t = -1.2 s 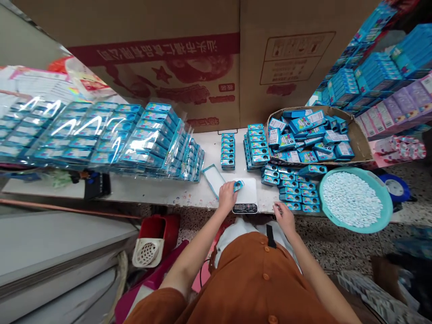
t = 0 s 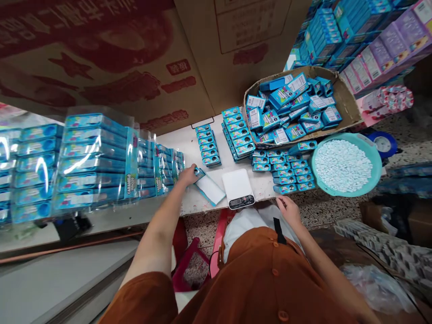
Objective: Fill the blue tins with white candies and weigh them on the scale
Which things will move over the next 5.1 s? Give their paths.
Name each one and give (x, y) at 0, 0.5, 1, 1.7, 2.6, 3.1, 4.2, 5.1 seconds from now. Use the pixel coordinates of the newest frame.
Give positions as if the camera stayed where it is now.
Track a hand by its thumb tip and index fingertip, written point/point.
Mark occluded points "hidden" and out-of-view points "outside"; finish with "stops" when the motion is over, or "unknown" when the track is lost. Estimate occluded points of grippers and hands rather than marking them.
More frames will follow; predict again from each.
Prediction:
blue candy tin: (198, 173) (204, 180) (199, 180) stops
blue candy tin: (285, 189) (285, 189) (285, 189) (290, 191) (350, 182) (361, 183) (369, 180) (326, 193)
open blue display tray with white interior: (210, 189) (211, 198) (216, 199) (210, 195) stops
handful of white candies: hidden hidden hidden hidden (367, 170) (383, 176) (400, 171) (362, 183)
left hand: (198, 177)/(197, 169) (203, 185)/(204, 177) (223, 192)/(217, 181) (284, 197)/(286, 188) (345, 189)/(345, 180) (358, 188)/(359, 178) (366, 186)/(367, 175) (324, 202)/(322, 190)
right hand: (279, 200)/(276, 198) (277, 199)/(274, 198) (314, 196)/(309, 193) (344, 179)/(342, 174) (376, 160)/(366, 164) (405, 162)/(390, 171) (420, 158)/(406, 169) (377, 169)/(363, 182)

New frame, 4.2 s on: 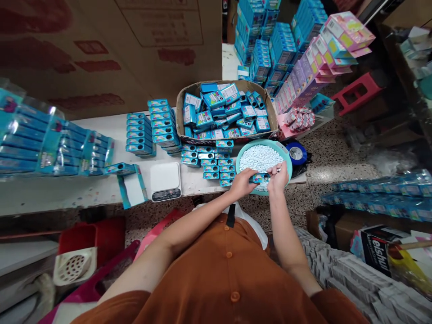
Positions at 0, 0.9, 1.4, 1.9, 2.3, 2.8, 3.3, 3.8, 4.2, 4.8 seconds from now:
blue candy tin: (260, 178) (214, 184) (167, 186) (155, 176) stops
handful of white candies: (276, 170) (226, 172) (200, 182) (212, 200) (208, 199) (199, 194) (186, 181) (164, 164) (155, 166) hidden
left hand: (257, 183)/(259, 173) (211, 192)/(210, 181) (166, 191)/(166, 182) (154, 181)/(152, 172) (138, 195)/(129, 186) (129, 208)/(124, 202) (139, 194)/(130, 185) (151, 183)/(137, 172) (149, 181)/(142, 172) (148, 184)/(140, 176)
right hand: (287, 160)/(280, 168) (232, 160)/(227, 172) (204, 168)/(203, 180) (219, 188)/(214, 198) (213, 189)/(210, 196) (201, 185)/(198, 186) (192, 174)/(185, 173) (170, 155)/(162, 159) (162, 156)/(154, 162) (156, 158)/(149, 165)

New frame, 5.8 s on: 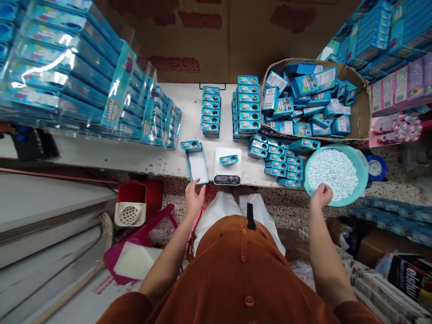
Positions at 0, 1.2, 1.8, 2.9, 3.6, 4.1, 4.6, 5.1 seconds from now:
left hand: (204, 186)/(201, 180) (207, 187)/(204, 182) (199, 190)/(196, 183) (209, 192)/(207, 187) (195, 198)/(192, 193) stops

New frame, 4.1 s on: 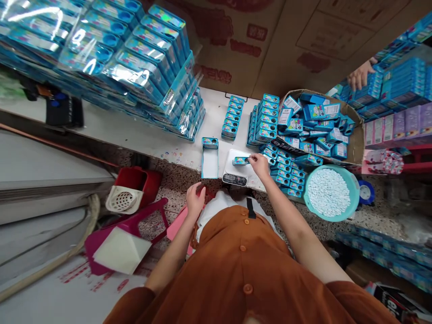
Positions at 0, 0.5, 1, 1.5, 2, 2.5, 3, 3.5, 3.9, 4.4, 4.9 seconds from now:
blue candy tin: (241, 160) (241, 160) (241, 160) (241, 160) (241, 160) (241, 160) (257, 161) (333, 177) (340, 184) (345, 184) (331, 187)
left hand: (204, 188)/(202, 184) (204, 188)/(203, 183) (204, 188)/(202, 184) (203, 189)/(201, 184) (204, 186)/(203, 182) (224, 176)/(220, 167) (260, 165)/(257, 158) (334, 180)/(341, 173) (338, 186)/(346, 180) (348, 190)/(347, 180) (334, 193)/(335, 185)
right hand: (250, 159)/(248, 158) (251, 159)/(250, 160) (250, 160)/(248, 160) (253, 160)/(250, 159) (255, 161)/(252, 159) (277, 173)/(274, 172) (310, 197)/(304, 195) (331, 204)/(324, 202) (335, 209)/(327, 206) (335, 207)/(328, 204) (360, 199)/(357, 196)

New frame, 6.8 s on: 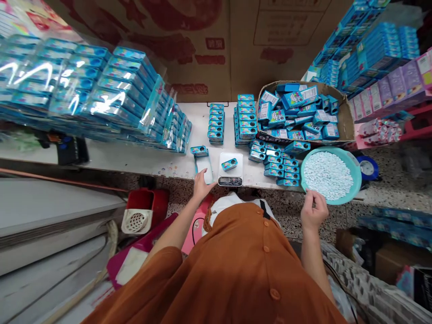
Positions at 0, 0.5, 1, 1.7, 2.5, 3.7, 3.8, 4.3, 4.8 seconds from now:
blue candy tin: (229, 164) (229, 164) (230, 164) (201, 160) (201, 154) stops
blue candy tin: (257, 156) (257, 156) (257, 156) (257, 156) (257, 156) (259, 162) (258, 163) (232, 163) (229, 162)
left hand: (216, 182)/(208, 169) (212, 183)/(204, 172) (231, 172)/(227, 159) (195, 164)/(197, 155) (199, 156)/(197, 145) (255, 164)/(258, 159) (253, 167)/(256, 159) (232, 167)/(231, 159) (226, 174)/(215, 159)
right hand: (311, 194)/(305, 191) (306, 191)/(301, 189) (308, 194)/(304, 191) (298, 186)/(295, 183) (301, 190)/(298, 186) (328, 190)/(322, 188) (327, 189)/(321, 187) (317, 188)/(311, 187) (312, 192)/(307, 190)

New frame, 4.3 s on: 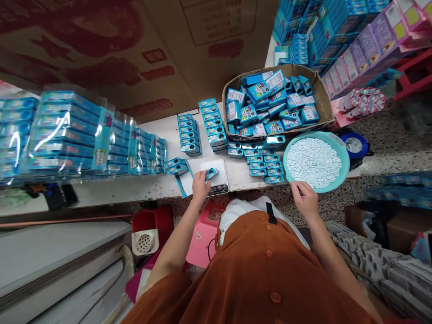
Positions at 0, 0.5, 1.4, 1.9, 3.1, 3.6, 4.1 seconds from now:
blue candy tin: (211, 174) (208, 173) (208, 173) (217, 170) (311, 165) (296, 160) (264, 173)
handful of white candies: hidden hidden hidden hidden (310, 169) (319, 170) hidden
left hand: (211, 178)/(209, 170) (206, 187)/(191, 175) (210, 203)/(196, 195) (221, 173)/(214, 169) (301, 166)/(316, 161) (301, 167)/(291, 157) (270, 178)/(261, 171)
right hand: (294, 186)/(289, 185) (289, 192)/(285, 189) (303, 184)/(300, 183) (311, 183)/(307, 182) (315, 164)/(317, 161) (323, 163)/(323, 162) (332, 156)/(321, 155)

